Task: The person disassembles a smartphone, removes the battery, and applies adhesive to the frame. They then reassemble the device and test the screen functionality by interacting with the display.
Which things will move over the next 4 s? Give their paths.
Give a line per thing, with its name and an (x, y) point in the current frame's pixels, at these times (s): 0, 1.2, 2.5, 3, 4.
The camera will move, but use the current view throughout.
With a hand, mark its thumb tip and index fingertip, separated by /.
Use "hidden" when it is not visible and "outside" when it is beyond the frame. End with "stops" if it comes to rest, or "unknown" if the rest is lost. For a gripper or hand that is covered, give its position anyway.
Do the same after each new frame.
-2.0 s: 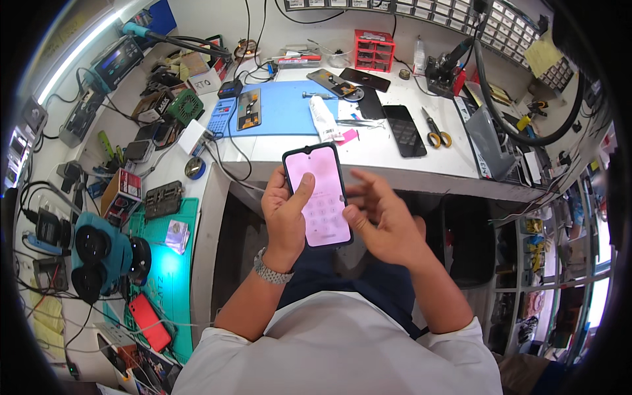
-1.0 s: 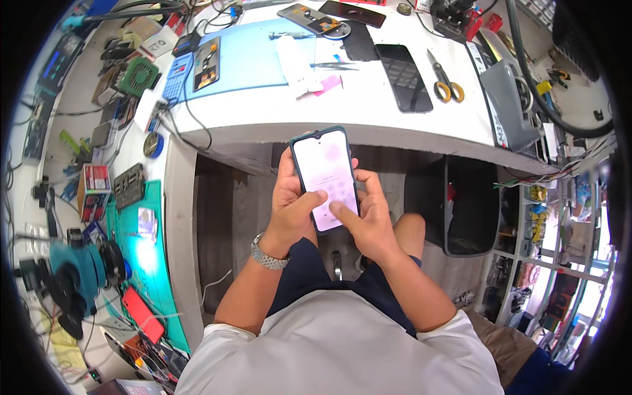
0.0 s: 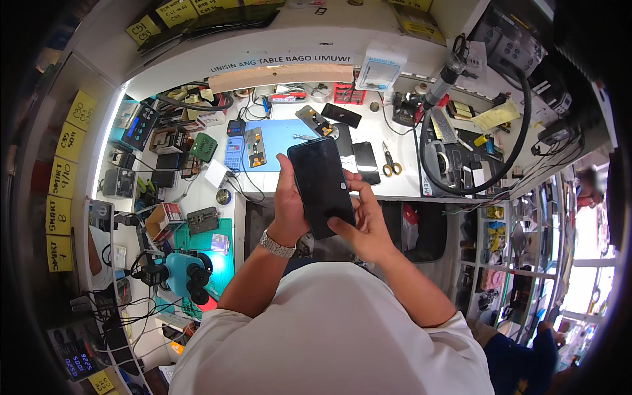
smartphone with pink wallpaper: (322, 187) (302, 213) (310, 229) stops
left hand: (276, 154)/(338, 157) (244, 179)/(307, 160) (263, 181)/(321, 178) (263, 182)/(324, 180) (258, 182)/(320, 176)
right hand: (329, 223)/(339, 184) (329, 253)/(337, 214) (340, 234)/(327, 217) (340, 244)/(322, 234) (350, 240)/(335, 230)

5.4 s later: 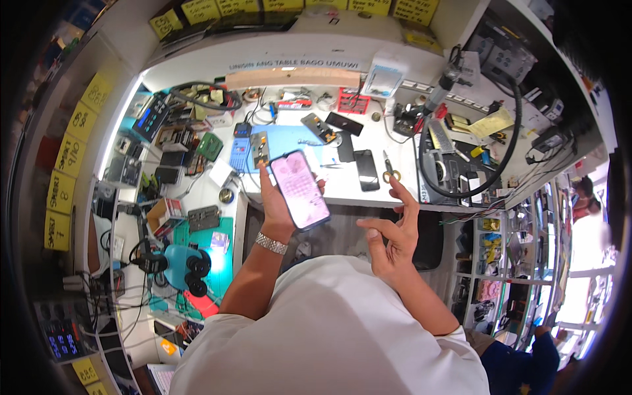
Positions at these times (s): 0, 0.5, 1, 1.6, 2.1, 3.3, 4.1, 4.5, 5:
smartphone with pink wallpaper: (298, 190) (271, 162) (282, 155) stops
left hand: (263, 164)/(302, 161) (273, 150)/(264, 154) (294, 176)/(287, 164) (332, 229)/(331, 220) (333, 235)/(333, 227) (423, 63)/(424, 40) (354, 216)/(356, 208) (304, 248)/(299, 255) (297, 272)/(297, 267)
right hand: (374, 234)/(364, 224) (403, 266)/(402, 259) (353, 327)/(348, 330) (342, 352)/(333, 346) (344, 344)/(335, 339) (367, 349)/(368, 343) (361, 353)/(367, 346) (358, 356)/(365, 350) (362, 352)/(379, 333)

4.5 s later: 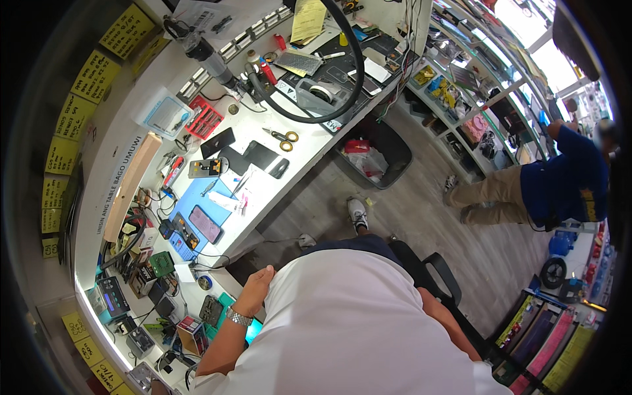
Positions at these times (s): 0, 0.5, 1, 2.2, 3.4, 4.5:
black office chair: (427, 278) (427, 278) (427, 278) (427, 278) hidden (380, 376)
left hand: (277, 275)/(281, 281) (289, 298)/(288, 292) (291, 282)/(290, 270) (293, 296)/(295, 284) (327, 272)/(329, 264) outside
right hand: (400, 313)/(404, 299) (400, 308)/(401, 279) (394, 293)/(393, 271) (339, 246)/(334, 246) (344, 209)/(345, 211) (332, 194)/(335, 198)

